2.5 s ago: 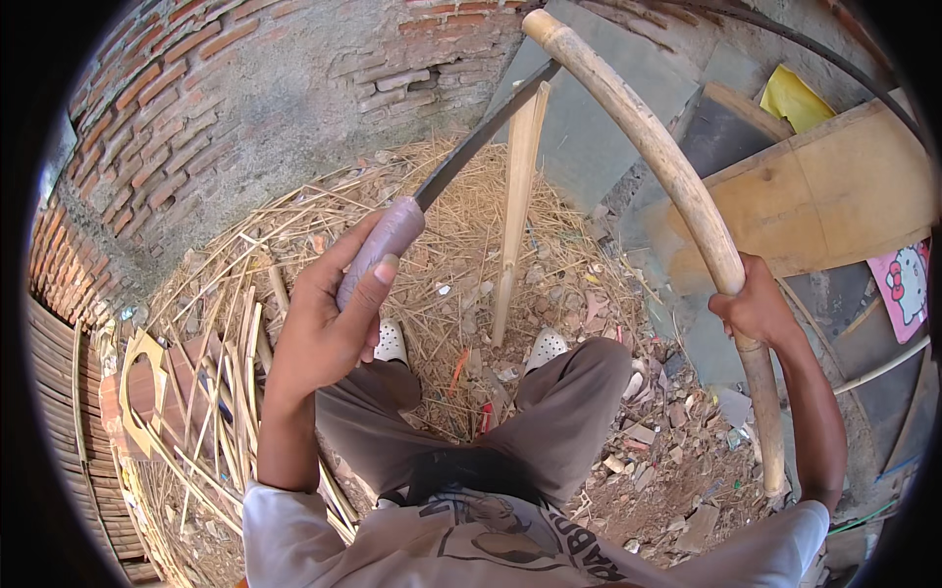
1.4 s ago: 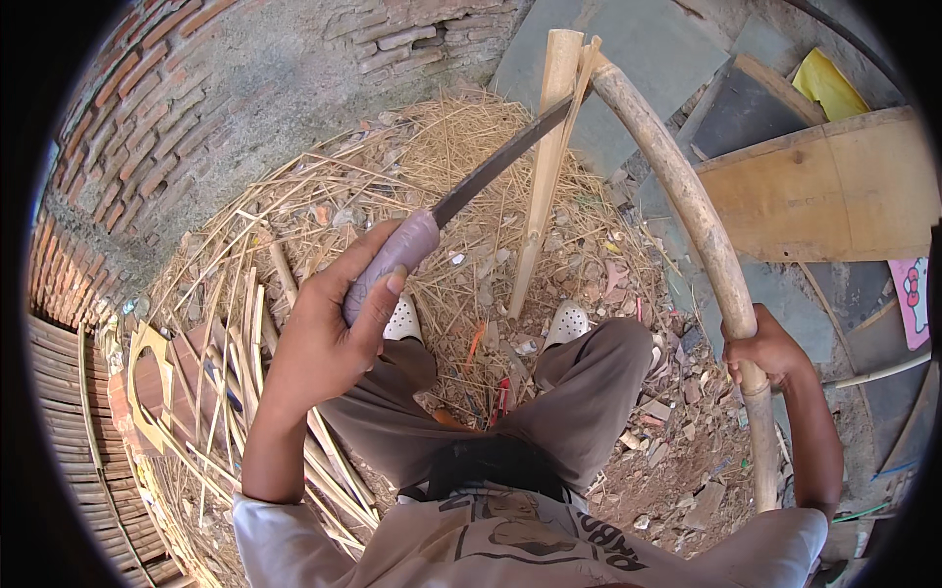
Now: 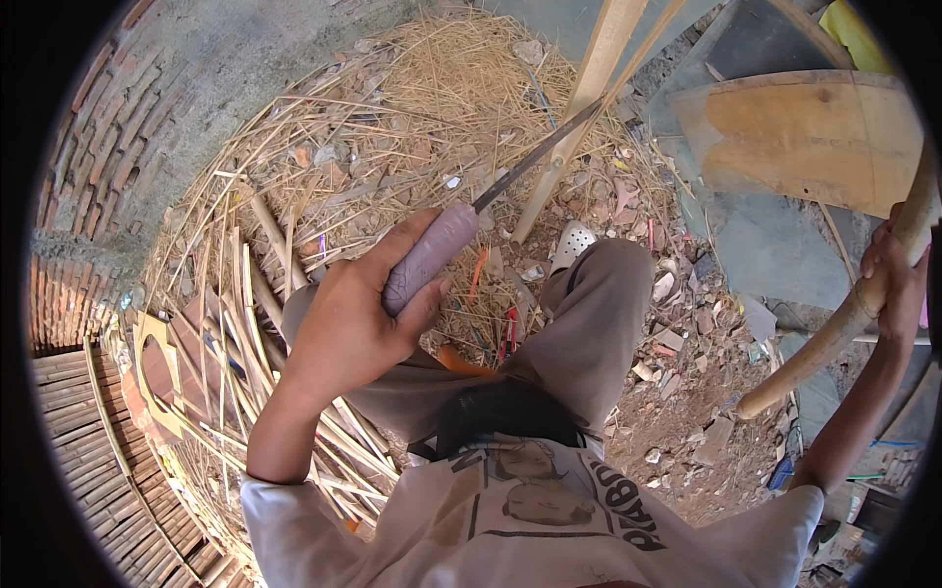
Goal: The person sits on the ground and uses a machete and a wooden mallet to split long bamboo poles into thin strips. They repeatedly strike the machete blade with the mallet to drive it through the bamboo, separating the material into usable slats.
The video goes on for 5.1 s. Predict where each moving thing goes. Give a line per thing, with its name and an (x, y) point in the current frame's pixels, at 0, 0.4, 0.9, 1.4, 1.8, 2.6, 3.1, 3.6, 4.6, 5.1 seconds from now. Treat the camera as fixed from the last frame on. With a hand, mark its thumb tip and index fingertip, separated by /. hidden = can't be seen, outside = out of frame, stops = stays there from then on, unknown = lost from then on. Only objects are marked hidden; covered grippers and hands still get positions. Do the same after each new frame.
machete with purple handle: (497, 188) (495, 200) (509, 192) (499, 216) (519, 214) (535, 222) (559, 233) (561, 252) (543, 257) (516, 256)
thick wooden mallet stick: (895, 265) (703, 255) (652, 258) (805, 226) (751, 179) hidden hidden hidden (625, 276) (625, 276)
wide bamboo slat: (575, 110) (571, 114) (577, 102) (564, 120) (581, 109) (543, 92) (591, 93) (588, 92) (548, 130) (524, 127)
thin bamboo strip: (618, 85) (614, 86) (620, 76) (594, 106) (608, 98) (539, 66) (602, 73) (605, 71) (619, 99) (549, 106)
left hand: (433, 291)/(431, 220) (438, 287)/(441, 226) (455, 262)/(463, 202) (455, 293)/(457, 234) (476, 280)/(486, 228) (550, 319)/(526, 260) (579, 331)/(558, 276) (539, 251)/(492, 191) (577, 6)/(571, 18) outside/(513, 9)
right hand: (882, 233)/(884, 218) (697, 300)/(695, 279) (643, 298)/(648, 287) (776, 221)/(778, 209) (740, 244)/(743, 238) (620, 377)/(626, 373) (679, 315)/(685, 309) (547, 288)/(548, 288) (529, 318)/(537, 320) (510, 301)/(515, 306)

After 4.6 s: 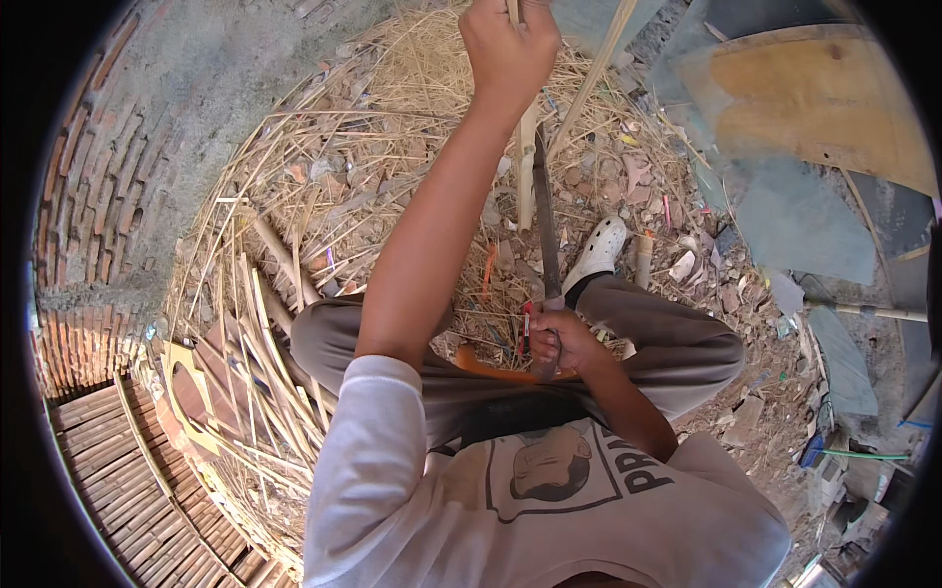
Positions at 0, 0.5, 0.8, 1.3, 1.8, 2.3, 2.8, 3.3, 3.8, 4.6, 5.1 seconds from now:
machete with purple handle: (549, 257) (525, 253) (530, 250) (568, 230) (545, 250) (533, 254) (542, 213) (533, 251) (540, 207) (687, 219) (651, 179)
wide bamboo slat: (525, 129) (499, 129) (491, 122) (504, 129) (512, 140) (506, 112) (527, 127) (504, 113) (489, 127) (489, 140) (522, 119)
thin bamboo strip: (581, 96) (512, 104) (572, 104) (515, 97) (526, 125) (578, 105) (543, 116) (540, 120) (662, 177) stops
left hand: outside outside outside/(459, 22) outside outside outside outside outside outside/(427, 8) (457, 3)/(498, 31) outside/(546, 28)
right hand: (538, 324)/(548, 325) (523, 301)/(528, 306) (522, 324)/(527, 324) (585, 290)/(595, 278) (550, 295)/(561, 284) (517, 313)/(521, 313) (532, 260)/(539, 262) (529, 299)/(532, 302) (530, 266)/(535, 268) (642, 295)/(651, 290) (627, 357)/(653, 300)

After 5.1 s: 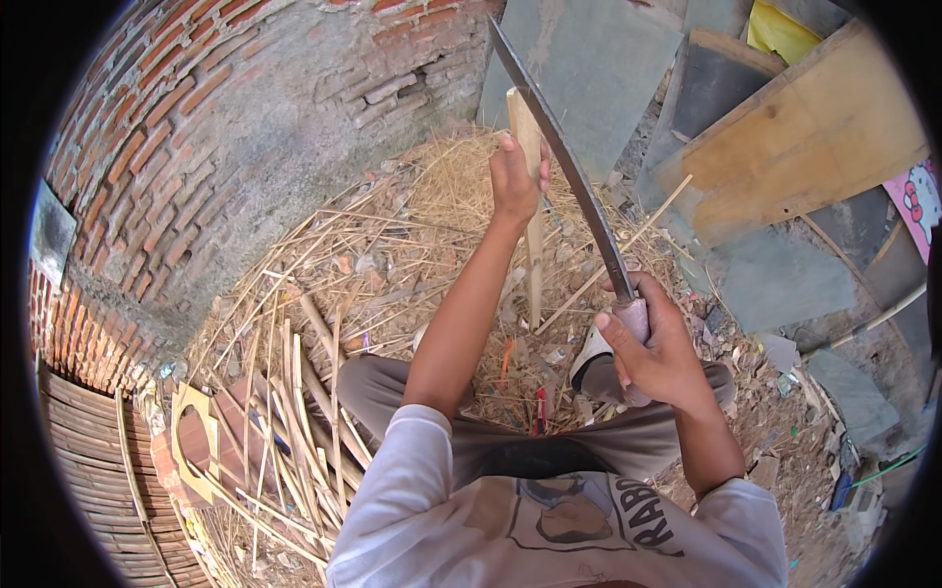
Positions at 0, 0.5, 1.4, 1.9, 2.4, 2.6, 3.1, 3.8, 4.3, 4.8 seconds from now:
machete with purple handle: (595, 218) (679, 165) (576, 211) (531, 188) (463, 182) (463, 174) (486, 160) (470, 207) (477, 233) (483, 259)
thick wooden mallet stick: (638, 337) (638, 337) (638, 337) (638, 337) (703, 310) (746, 289) (866, 214) (708, 216) (698, 245) (787, 220)
wide bamboo slat: (531, 206) (530, 206) (545, 202) (585, 200) (549, 177) (553, 175) (572, 180) (551, 196) (553, 198) (558, 209)
left hand: (496, 136)/(543, 153) (497, 140)/(543, 160) (506, 80)/(478, 78) (519, 298)/(479, 260) (439, 276)/(430, 278) (441, 271)/(426, 271) (445, 255)/(420, 258) (421, 280)/(394, 280) (431, 300)/(404, 295) (443, 323)/(416, 318)
right hand: (601, 319)/(613, 290) (618, 289)/(623, 263) (559, 287)/(580, 259) (541, 248)/(519, 223) (653, 409)/(663, 400) (619, 441)/(633, 440) (828, 180)/(834, 180) (744, 264)/(736, 228) (742, 285)/(739, 258) (749, 254)/(751, 242)

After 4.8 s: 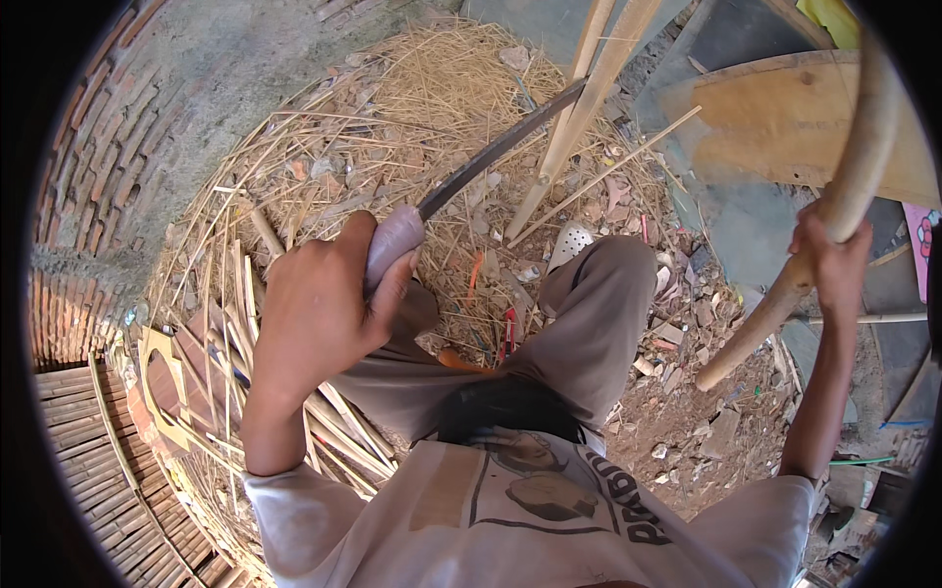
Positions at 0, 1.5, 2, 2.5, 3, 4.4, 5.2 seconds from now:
machete with purple handle: (464, 176) (490, 210) (491, 215) (494, 218) (510, 219) (527, 253) (518, 250)
thick wooden mallet stick: (839, 218) (725, 201) (641, 243) (634, 238) (764, 201) hidden (650, 284)
wide bamboo slat: (578, 121) (568, 122) (567, 119) (570, 125) (586, 120) (574, 94) (544, 113)
narrow bamboo slat: (575, 81) (558, 93) (554, 92) (553, 109) (571, 100) (545, 87) (499, 87)
left hand: (403, 264)/(368, 256) (458, 271)/(429, 270) (455, 280)/(428, 278) (459, 281)/(431, 277) (481, 278)/(458, 274) (520, 309)/(502, 270) outside
right hand: (790, 236)/(792, 221) (725, 245)/(724, 218) (650, 273)/(653, 248) (654, 262)/(657, 243) (718, 224)/(724, 216) (520, 299)/(512, 301) (498, 323)/(501, 320)

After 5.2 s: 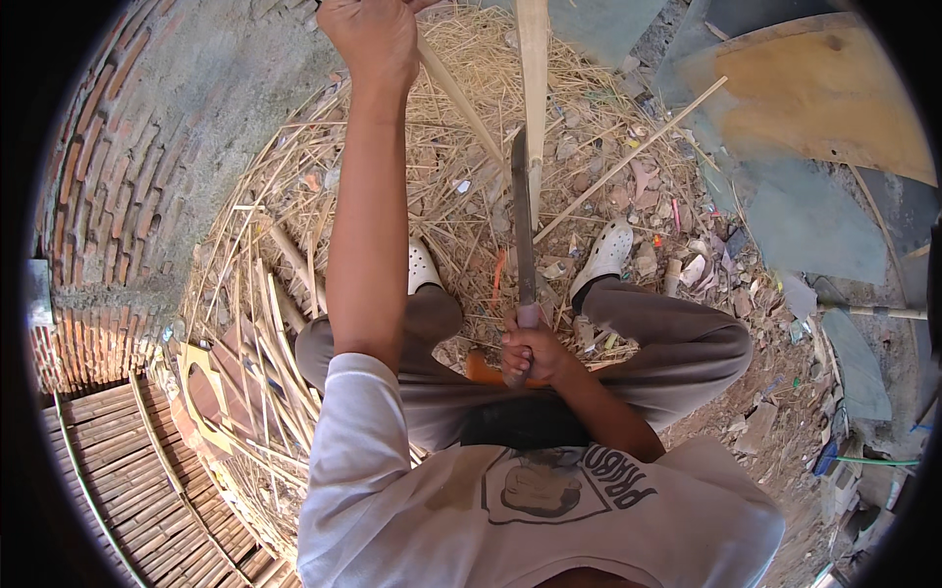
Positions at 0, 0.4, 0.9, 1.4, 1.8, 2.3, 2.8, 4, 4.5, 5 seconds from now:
machete with purple handle: (524, 257) (528, 262) (529, 266) (540, 269) (545, 267) (534, 257) (533, 281) (567, 237) (542, 248) (603, 235)
wide bamboo slat: (534, 103) (481, 107) (539, 112) (475, 106) (507, 103) (530, 105) (432, 115) (629, 255) stops
narrow bamboo slat: (456, 97) (459, 111) (435, 110) (445, 115) (490, 139) (427, 114) (434, 116) (263, 257) (191, 321) hidden
left hand: outside outside outside outside outside outside (299, 21)/outside unknown
right hand: (508, 337)/(512, 334) (528, 320)/(533, 321) (519, 343)/(525, 339) (556, 317)/(562, 305) (554, 309)/(561, 307) (530, 325)/(535, 320) (546, 303)/(552, 301) (562, 293)/(564, 299) (541, 311)/(545, 312) (573, 287)/(579, 290)

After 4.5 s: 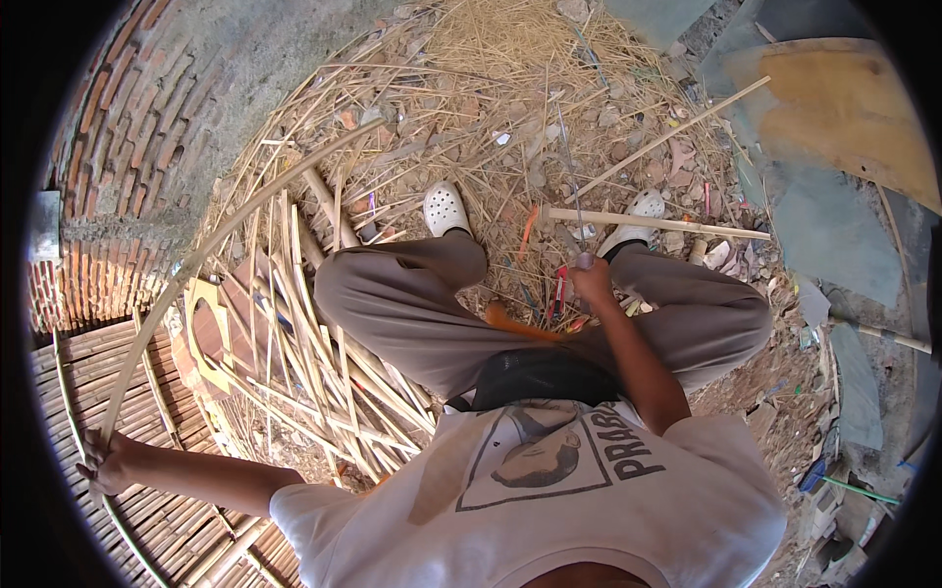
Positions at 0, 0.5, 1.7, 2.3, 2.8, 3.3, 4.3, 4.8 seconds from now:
machete with purple handle: (577, 206) (638, 202) (647, 225) (655, 223) (638, 213) (636, 212) (630, 226) (632, 212)
wide bamboo slat: (655, 223) (655, 223) (665, 148) (598, 150) (104, 277) (320, 288) stops
round bamboo pole: (334, 213) (334, 213) (334, 213) (334, 213) (334, 213) (334, 213) (334, 213) (345, 261)
right hand: (570, 268)/(572, 270) (604, 249)/(609, 252) (598, 276)/(603, 279) (602, 261)/(611, 266) (593, 250)/(601, 259) (603, 259)/(610, 263) (613, 272)/(616, 277) (610, 272)/(615, 277)

